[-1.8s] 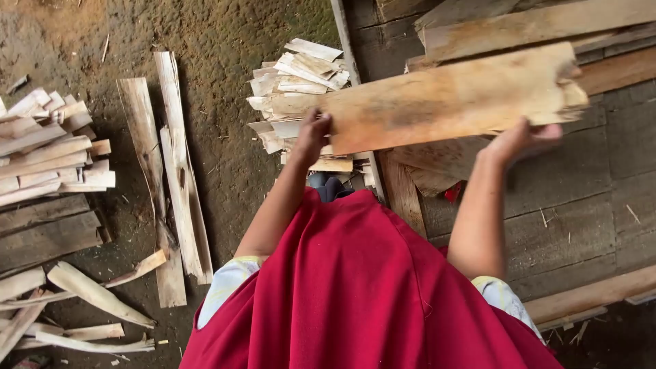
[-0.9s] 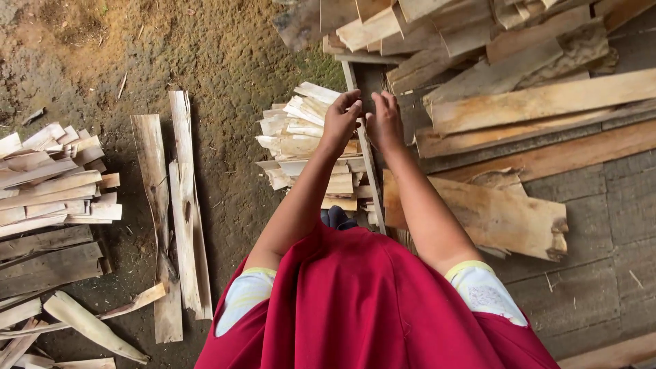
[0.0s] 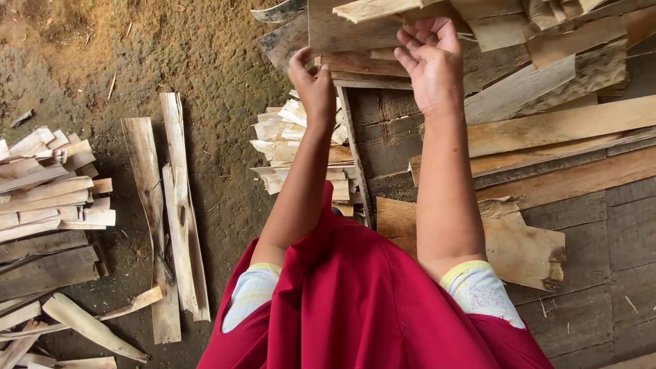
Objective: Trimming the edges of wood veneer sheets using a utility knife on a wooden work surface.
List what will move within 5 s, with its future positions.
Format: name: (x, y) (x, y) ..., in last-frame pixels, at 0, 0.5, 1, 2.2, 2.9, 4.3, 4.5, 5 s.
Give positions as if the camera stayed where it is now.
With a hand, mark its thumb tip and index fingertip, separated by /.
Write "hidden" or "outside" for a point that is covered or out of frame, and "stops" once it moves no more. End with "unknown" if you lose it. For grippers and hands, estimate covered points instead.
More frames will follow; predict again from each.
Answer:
red utility knife: (435, 195) (435, 195) (435, 195) (435, 195) (461, 197) (466, 202) (466, 202) (426, 191)
orange-tan veneer sheet: (482, 241) (482, 241) (482, 241) (482, 241) (482, 241) (467, 195) (431, 187) (402, 177)
gray veneer sheet: (354, 31) (335, 66) (298, 133) (440, 136) (496, 155) (468, 158) (414, 153) (383, 156)
ragged brown veneer scraps: (499, 209) (499, 209) (499, 209) (499, 209) (499, 209) (491, 229) (443, 214) (400, 197)
left hand: (327, 67)/(312, 48) (279, 96)/(280, 96) (205, 161)/(198, 155) (321, 144)/(323, 142) (426, 173)/(407, 176) (383, 178)/(390, 181) (355, 179)/(364, 181) (338, 184)/(347, 186)
right hand: (416, 52)/(421, 25) (407, 65)/(410, 39) (393, 80)/(396, 63) (438, 166)/(446, 135) (472, 190)/(476, 194) (434, 216)/(433, 200) (418, 205)/(420, 201) (412, 198)/(410, 192)

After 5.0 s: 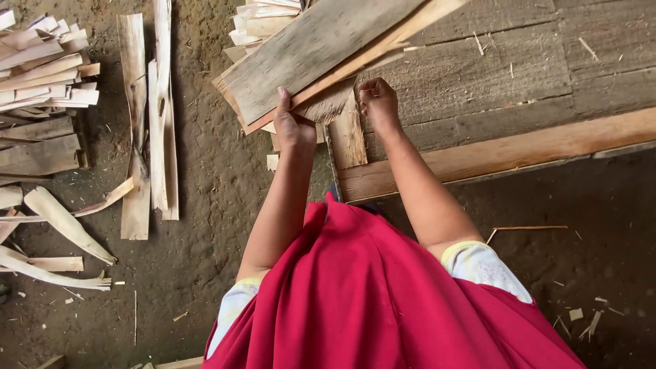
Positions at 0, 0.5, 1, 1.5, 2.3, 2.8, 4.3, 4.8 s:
red utility knife: (378, 83) (345, 78) (351, 90) (360, 119) (431, 117) (472, 119) (486, 58) (511, 28)
orange-tan veneer sheet: (343, 70) (305, 78) (313, 90) (341, 85) (368, 106) (412, 114) (445, 62) (455, 23)
gray veneer sheet: (323, 43) (283, 56) (294, 64) (328, 59) (355, 82) (423, 75) (476, 11) outside
ragged brown veneer scraps: (328, 103) (277, 93) (256, 112) (270, 90) (291, 173) (332, 176) (346, 31) outside
left hand: (275, 89)/(287, 91) (247, 107)/(253, 101) (251, 129)/(261, 127) (284, 108)/(293, 107) (308, 121)/(320, 121) (340, 118)/(353, 117) (365, 64)/(382, 66) (380, 26)/(400, 30)
right hand: (364, 94)/(361, 88) (351, 78)/(349, 69) (348, 94)/(351, 97) (364, 91)/(360, 91) (418, 101)/(419, 104) (458, 105)/(463, 106) (455, 64)/(468, 67) (478, 39)/(492, 37)

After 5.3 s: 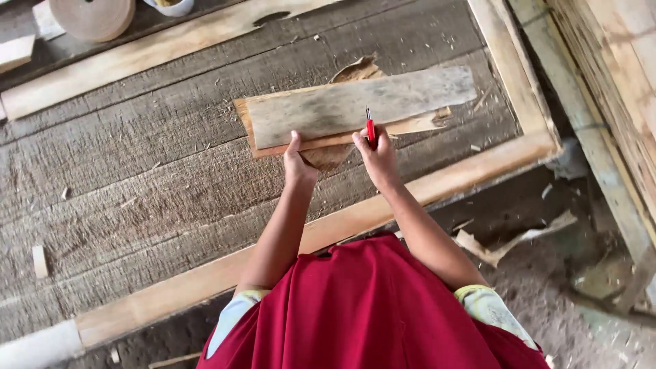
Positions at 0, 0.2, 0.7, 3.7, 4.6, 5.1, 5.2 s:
red utility knife: (371, 130) (367, 112) (348, 49) (299, 37) stops
orange-tan veneer sheet: (343, 137) (338, 131) (332, 126) (179, 65) stops
gray veneer sheet: (361, 106) (360, 96) (336, 90) (260, 36) stops
ragged brown veneer scraps: (328, 157) (328, 148) (311, 145) (212, 6) stops
wide yellowish mottled veneer sheet: hidden hidden hidden hidden hidden outside (159, 3)
long gray-streaked veneer strip: hidden hidden hidden outside outside (169, 8) (147, 49)
rough-edged pale veneer piece: hidden hidden hidden hidden hidden (199, 24) (186, 57)
left hand: (291, 127)/(305, 129) (290, 120)/(301, 122) (259, 122)/(229, 135) outside outside (99, 33)/(115, 16) (82, 73)/(95, 46)
right hand: (354, 136)/(362, 137) (348, 121)/(360, 121) (328, 66)/(340, 64) outside outside outside (251, 23)/(237, 14)

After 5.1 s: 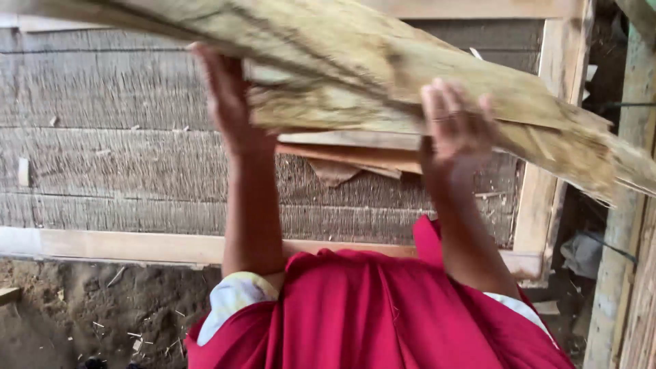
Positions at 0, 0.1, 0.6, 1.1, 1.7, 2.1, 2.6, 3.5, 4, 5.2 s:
red utility knife: (441, 178) (441, 178) (441, 178) (353, 73) (371, 67) (339, 85) (304, 104) (217, 102) (217, 93) (180, 79)
short rectangular veneer piece: (472, 87) (411, 82) (337, 139) (340, 143) (343, 139) (287, 170) (239, 188) (218, 179) (191, 178) (96, 150)
wide yellowish mottled veneer sheet: (359, 46) (288, 54) (229, 99) (229, 99) (229, 99) (229, 99) (218, 129) (291, 172) stops
long gray-streaked veneer strip: (287, 46) (234, 72) (188, 121) (188, 121) (188, 121) (188, 121) (188, 121) (243, 124) (222, 120) (169, 106)
rough-edged pale veneer piece: (328, 108) (286, 125) (242, 163) (242, 163) (242, 163) (242, 163) (242, 163) (242, 163) (242, 163) hidden
left hand: (196, 64)/(222, 34) (147, 92)/(176, 54) (221, 148)/(216, 145) (303, 161)/(293, 144) (302, 159)/(296, 148) (232, 164)/(237, 152) (193, 161)/(199, 157) (189, 149)/(197, 155) (168, 149)/(176, 154) (72, 146)/(87, 145)
right hand: (436, 106)/(428, 87) (377, 111)/(367, 96) (374, 89)/(364, 63) (382, 88)/(378, 75) (397, 90)/(395, 59) (359, 104)/(367, 101) (336, 125)/(339, 109) (269, 120)/(266, 102) (269, 120)/(275, 105) (246, 103)/(252, 87)

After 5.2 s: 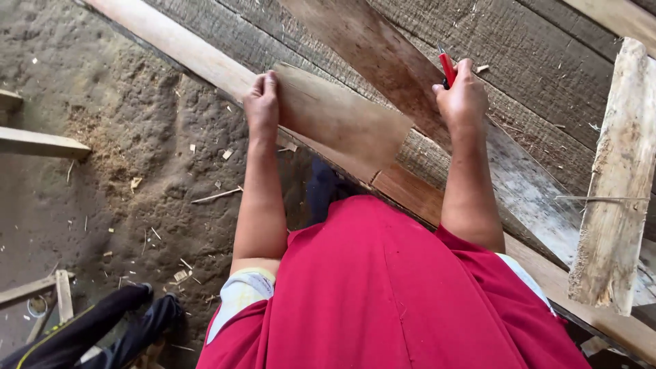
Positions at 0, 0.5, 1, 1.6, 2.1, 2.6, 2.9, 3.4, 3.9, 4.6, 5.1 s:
red utility knife: (448, 69) (441, 73) (438, 110) (429, 114) (431, 116) (409, 122) (444, 121) (435, 137) (550, 139) (431, 142) (442, 85)
short rectangular veneer piece: (338, 121) (334, 99) (339, 109) (333, 92) (268, 13) stops
long gray-streaked veneer strip: (441, 108) (432, 138) (465, 169) (465, 169) (463, 174) (462, 192) (486, 187) (482, 207) (580, 222) (471, 202) (508, 254)
left hand: (270, 76)/(279, 78) (268, 71)/(274, 69) (278, 69)/(284, 67) (321, 89)/(322, 84) (330, 92)/(329, 87) (350, 110)/(342, 107) (372, 114)/(363, 110) (389, 122)/(383, 122) (421, 75)/(424, 92) (334, 102)/(338, 111) (305, 66)/(306, 54)
right hand: (438, 88)/(456, 74) (428, 85)/(438, 81) (417, 108)/(423, 99) (409, 110)/(422, 103) (415, 132)/(435, 122) (403, 150)/(423, 124) (429, 151)/(450, 125) (422, 163)/(441, 139) (551, 155)/(568, 142) (420, 164)/(438, 155) (416, 101)/(430, 89)

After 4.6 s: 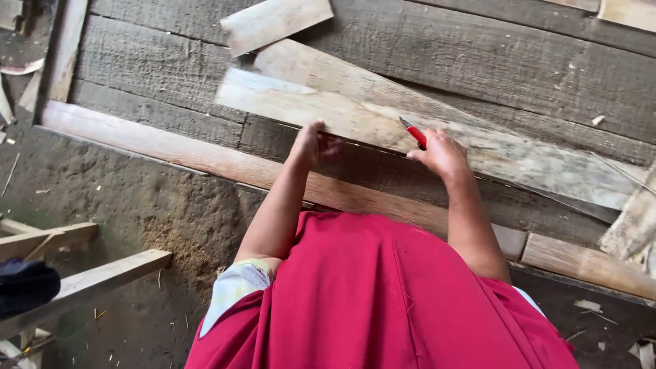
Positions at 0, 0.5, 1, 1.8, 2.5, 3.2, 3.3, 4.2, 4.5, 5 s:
red utility knife: (416, 134) (410, 81) (446, 83) (389, 142) (405, 230) (401, 216) (400, 217) (403, 224) (400, 231) (399, 247)
short rectangular veneer piece: (277, 21) (277, 21) (340, 80) (260, 182) (372, 357) outside outside outside outside outside
long gray-streaked veneer strip: (430, 138) (463, 161) (524, 216) stops
left hand: (321, 120)/(327, 128) (289, 94)/(287, 85) (336, 112)/(324, 95) (305, 131)/(308, 112) (382, 212)/(383, 172) (380, 224)/(385, 179) (380, 224)/(385, 180) (390, 222)/(391, 180) (390, 221)/(389, 176) (384, 220)/(391, 176)
right hand: (411, 156)/(427, 144) (392, 99)/(401, 87) (424, 89)/(442, 76) (368, 136)/(386, 131) (405, 212)/(411, 211) (397, 206)/(408, 197) (396, 204)/(407, 197) (404, 212)/(416, 206) (399, 217)/(414, 205) (402, 229)/(409, 227)

